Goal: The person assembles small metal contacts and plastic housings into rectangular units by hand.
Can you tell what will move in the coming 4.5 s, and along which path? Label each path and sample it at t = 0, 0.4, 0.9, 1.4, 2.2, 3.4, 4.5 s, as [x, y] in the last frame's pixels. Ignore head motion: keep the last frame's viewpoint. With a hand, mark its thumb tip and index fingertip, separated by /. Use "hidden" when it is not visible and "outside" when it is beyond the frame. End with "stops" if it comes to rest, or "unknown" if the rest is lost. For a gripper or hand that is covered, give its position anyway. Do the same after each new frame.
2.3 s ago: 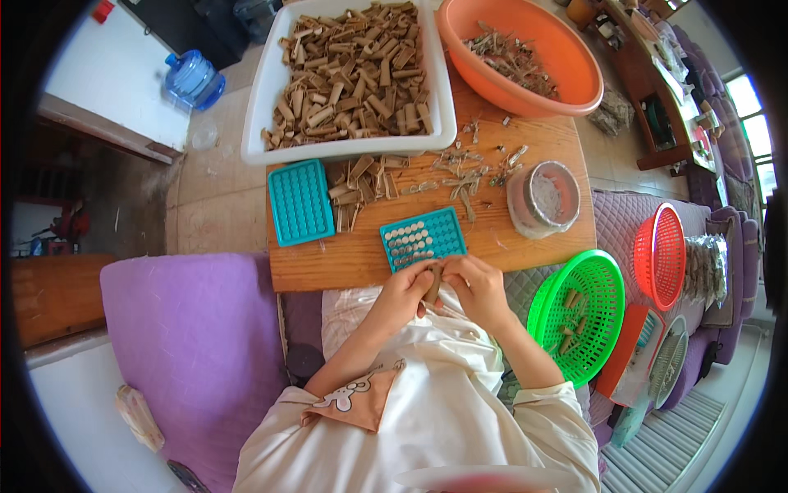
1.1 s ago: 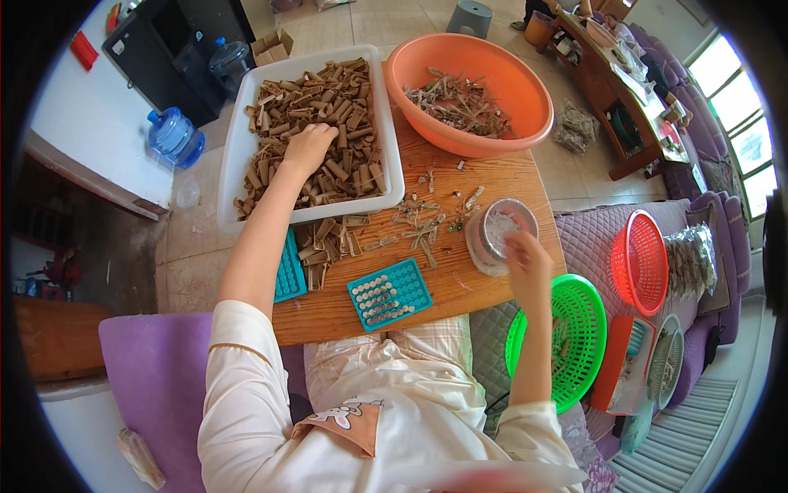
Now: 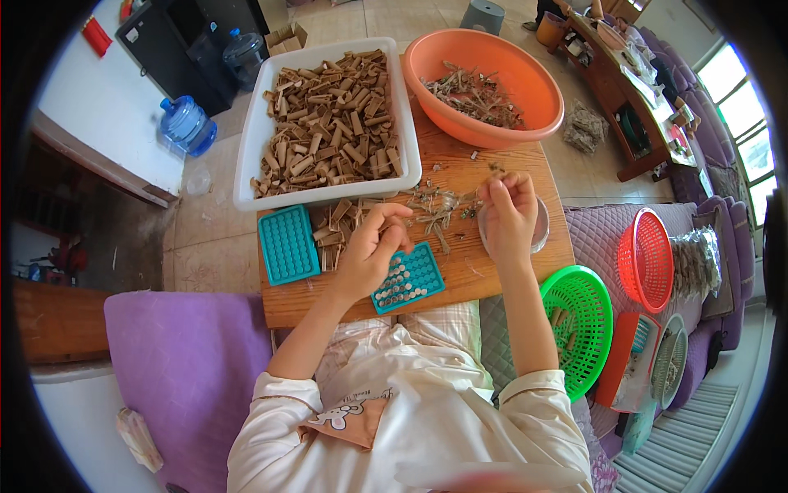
small metal contact assembly: [497, 174] [448, 256] [418, 285] [420, 289] [404, 281] [395, 283] [398, 290]
left hand: [402, 232]/[408, 215] [450, 283]/[445, 250] [413, 291]/[413, 274] [417, 298]/[412, 285] [399, 285]/[390, 248] [392, 282]/[400, 258] [398, 296]/[395, 272]
right hand: [497, 184]/[503, 176] [457, 259]/[457, 251] [423, 291]/[426, 269] [424, 300]/[428, 283] [415, 284]/[419, 279] [406, 302]/[405, 290] [401, 297]/[408, 274]

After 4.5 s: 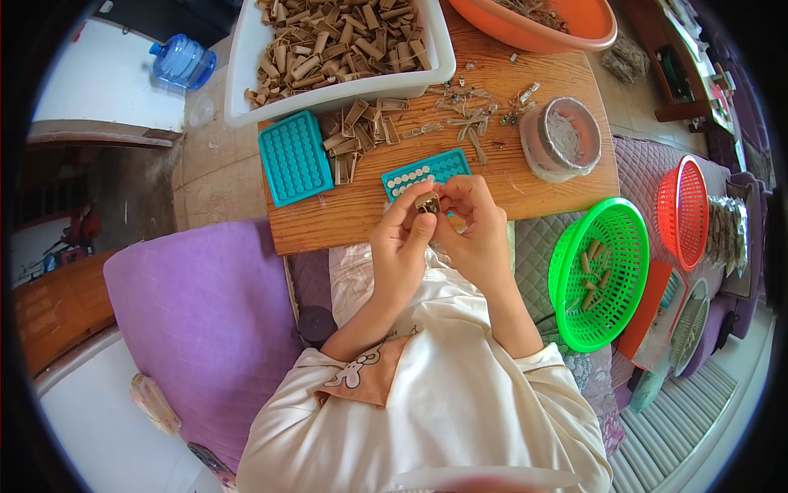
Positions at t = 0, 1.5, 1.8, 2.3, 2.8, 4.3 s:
brown plastic housing shell: [427, 206] [420, 226] [412, 228] [398, 214] [420, 219] [422, 230]
small metal contact assembly: [428, 207] [420, 219] [412, 217] [395, 202] [418, 212] [422, 217]
left hand: [429, 214]/[425, 185] [419, 222]/[424, 205] [412, 217]/[421, 207] [392, 206]/[400, 191] [422, 220]/[424, 195] [419, 221]/[431, 207]
right hand: [433, 216]/[442, 188] [428, 225]/[432, 220] [437, 218]/[435, 211] [435, 170]/[430, 154] [427, 215]/[430, 209] [462, 207]/[460, 197]

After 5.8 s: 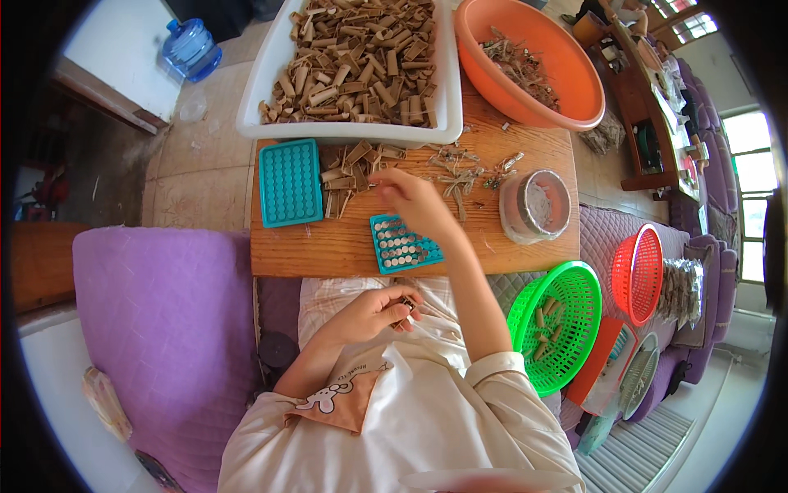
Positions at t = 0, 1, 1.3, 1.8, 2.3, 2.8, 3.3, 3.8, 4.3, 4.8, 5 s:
brown plastic housing shell: [405, 311] [370, 251] [389, 212] [418, 195] [434, 205] [444, 214] [445, 235] [418, 223] [436, 235] [437, 228] [433, 228]
small metal contact assembly: [406, 303] [389, 227] [383, 203] [415, 188] hidden hidden hidden hidden hidden hidden hidden
brown plastic housing cover: hidden [459, 193] [457, 206] [448, 203] [447, 210] [453, 217] [449, 231] [421, 221] [437, 233] [440, 226] [435, 226]
silver button battery: [408, 308] hidden hidden [419, 193] hidden hidden hidden hidden hidden hidden hidden
left hand: [409, 311]/[420, 303] [365, 244]/[366, 231] [378, 204]/[382, 189] [407, 193]/[409, 169] [435, 214]/[430, 186] [446, 222]/[447, 195] [456, 236]/[456, 217] [416, 222]/[429, 207] [438, 245]/[445, 224] [441, 237]/[444, 211] [436, 236]/[440, 212]
right hand: [384, 191]/[376, 184] [456, 205]/[455, 194] [464, 221]/[457, 200] [457, 216]/[458, 201] [449, 227]/[455, 215] [452, 237]/[460, 223] [430, 247]/[436, 235] [465, 238]/[466, 224] [529, 197]/[533, 195] [548, 197]/[548, 191] [551, 196]/[552, 191]

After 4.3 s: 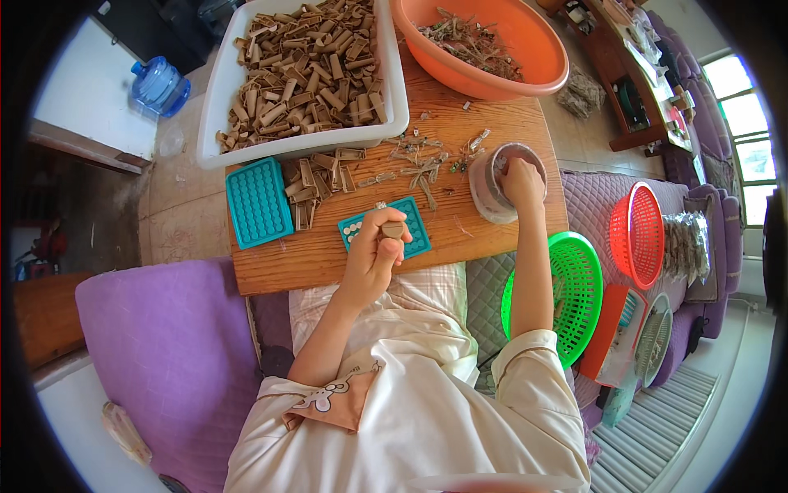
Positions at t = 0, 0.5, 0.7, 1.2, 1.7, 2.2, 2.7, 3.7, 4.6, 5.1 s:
brown plastic housing shell: [392, 232] [391, 224] [387, 225] [378, 228] [393, 240] [401, 250] [402, 245] [408, 252] [566, 273] hidden
brown plastic housing cover: [393, 229] [393, 222] [390, 223] [380, 226] [396, 240] [402, 250] [403, 245] [411, 250] [566, 273] hidden
small clear plastic piece: hidden [510, 161] [515, 164] [522, 166] [486, 187] [412, 235] hidden hidden hidden hidden
left hand: [393, 242]/[402, 218] [395, 233]/[397, 206] [392, 232]/[393, 208] [384, 233]/[385, 211] [389, 238]/[393, 205] [392, 237]/[410, 216] [402, 235]/[413, 219] [407, 252]/[404, 231] [473, 228]/[459, 213] [445, 152]/[449, 150]
right hand: [503, 174]/[508, 171] [521, 170]/[521, 165] [524, 169]/[525, 163] [530, 169]/[529, 166] [493, 182]/[489, 176] [423, 234]/[428, 229] [415, 238]/[417, 232] [416, 260]/[417, 241] [567, 278]/[572, 273] [580, 281]/[586, 275]

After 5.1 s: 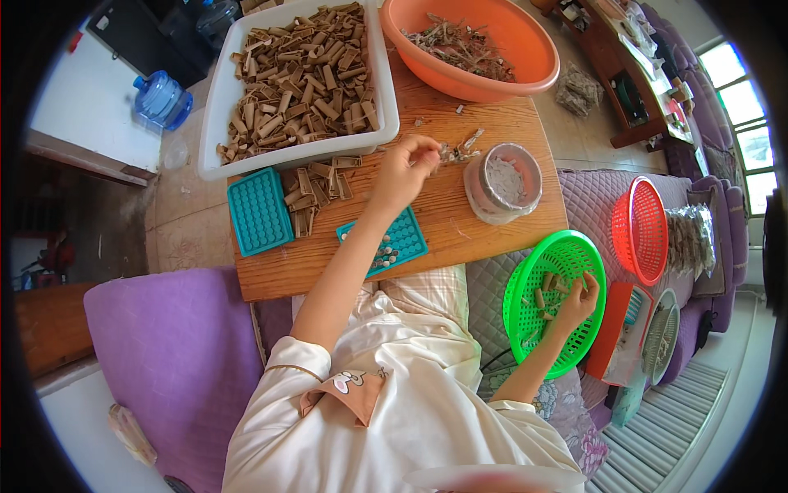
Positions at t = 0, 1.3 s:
right hand: [581, 278]/[586, 272] [529, 263]/[528, 257]

